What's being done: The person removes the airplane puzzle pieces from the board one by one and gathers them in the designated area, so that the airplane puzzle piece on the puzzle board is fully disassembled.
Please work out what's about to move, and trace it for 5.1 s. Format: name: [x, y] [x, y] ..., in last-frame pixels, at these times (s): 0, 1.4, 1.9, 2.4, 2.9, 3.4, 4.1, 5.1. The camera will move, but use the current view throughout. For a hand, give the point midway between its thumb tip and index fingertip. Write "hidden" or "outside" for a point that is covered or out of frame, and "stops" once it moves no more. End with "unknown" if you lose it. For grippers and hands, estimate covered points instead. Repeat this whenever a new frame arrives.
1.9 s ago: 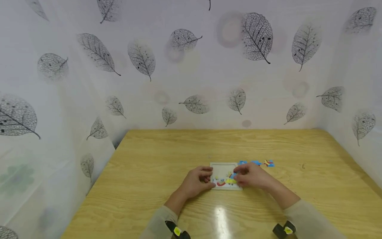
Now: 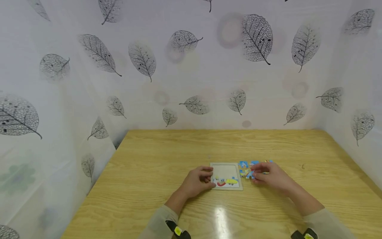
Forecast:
blue puzzle piece: [250, 174] [271, 173] stops
right hand: [252, 174] [274, 172] [274, 170] [265, 170] [252, 173] [239, 174] [223, 178] [219, 178]

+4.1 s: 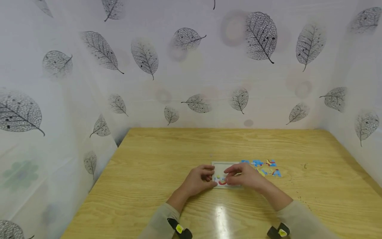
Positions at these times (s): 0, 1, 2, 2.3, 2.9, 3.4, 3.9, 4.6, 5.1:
white and red corner puzzle piece: [220, 182] [219, 181] [233, 180] [240, 180] [248, 183] [248, 184] [248, 184] hidden hidden
right hand: [225, 177] [221, 177] [236, 178] [243, 179] [249, 182] [250, 183] [248, 181] [233, 179] [228, 183]

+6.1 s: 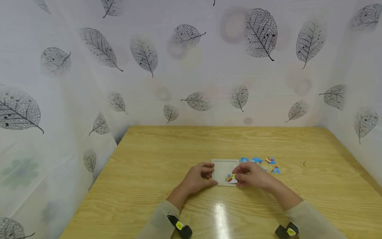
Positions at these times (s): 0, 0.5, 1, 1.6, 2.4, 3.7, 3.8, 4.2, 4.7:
red and yellow edge puzzle piece: [232, 178] [239, 177] [252, 178] [262, 179] [262, 180] hidden hidden hidden hidden
right hand: [234, 176] [243, 175] [253, 177] [262, 179] [263, 178] [236, 178] [235, 178] [236, 178] [241, 174]

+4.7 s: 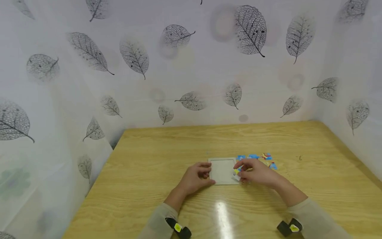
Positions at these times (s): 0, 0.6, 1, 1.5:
white and yellow corner puzzle piece: [237, 175] [248, 173] [259, 173] [270, 175]
right hand: [237, 172] [251, 171] [261, 172] [270, 174]

